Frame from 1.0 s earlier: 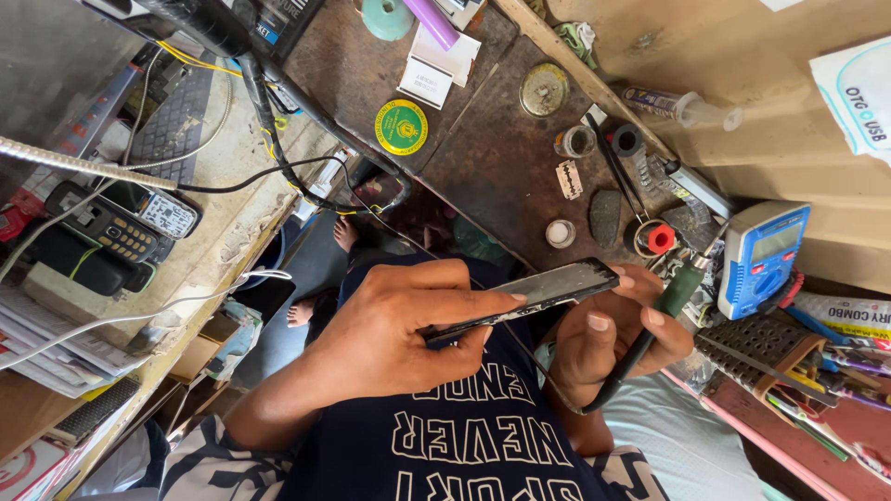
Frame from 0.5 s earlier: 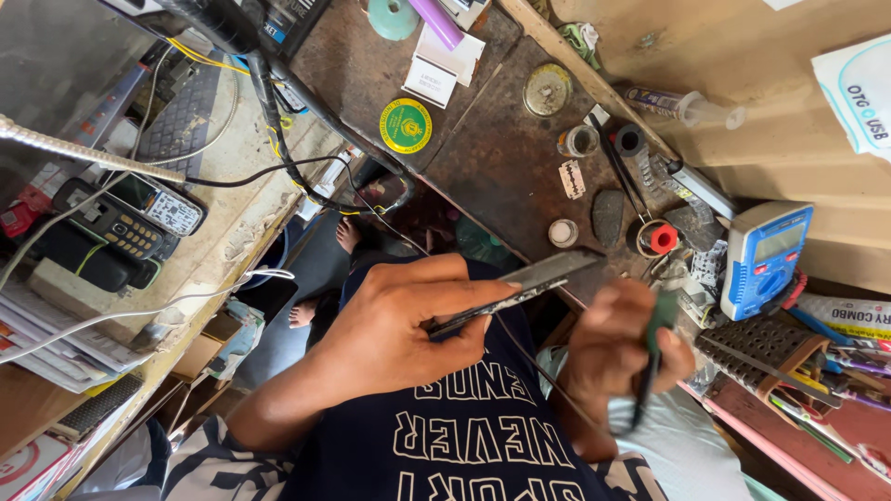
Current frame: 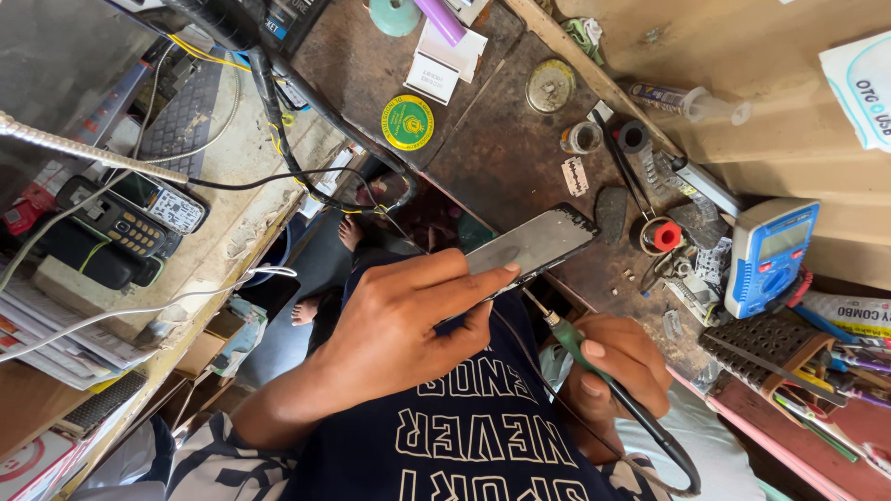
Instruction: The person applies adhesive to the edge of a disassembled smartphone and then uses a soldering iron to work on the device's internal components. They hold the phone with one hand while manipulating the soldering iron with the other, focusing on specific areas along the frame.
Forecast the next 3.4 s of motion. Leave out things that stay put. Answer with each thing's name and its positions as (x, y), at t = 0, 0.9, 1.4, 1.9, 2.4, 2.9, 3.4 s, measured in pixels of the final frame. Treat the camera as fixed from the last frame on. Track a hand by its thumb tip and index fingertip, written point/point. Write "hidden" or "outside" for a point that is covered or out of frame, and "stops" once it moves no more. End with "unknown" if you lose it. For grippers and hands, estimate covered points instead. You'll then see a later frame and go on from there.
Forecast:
right hand: (590, 384)/(594, 341) (583, 373)/(589, 334) (591, 379)/(595, 341) (587, 370)/(593, 336) stops

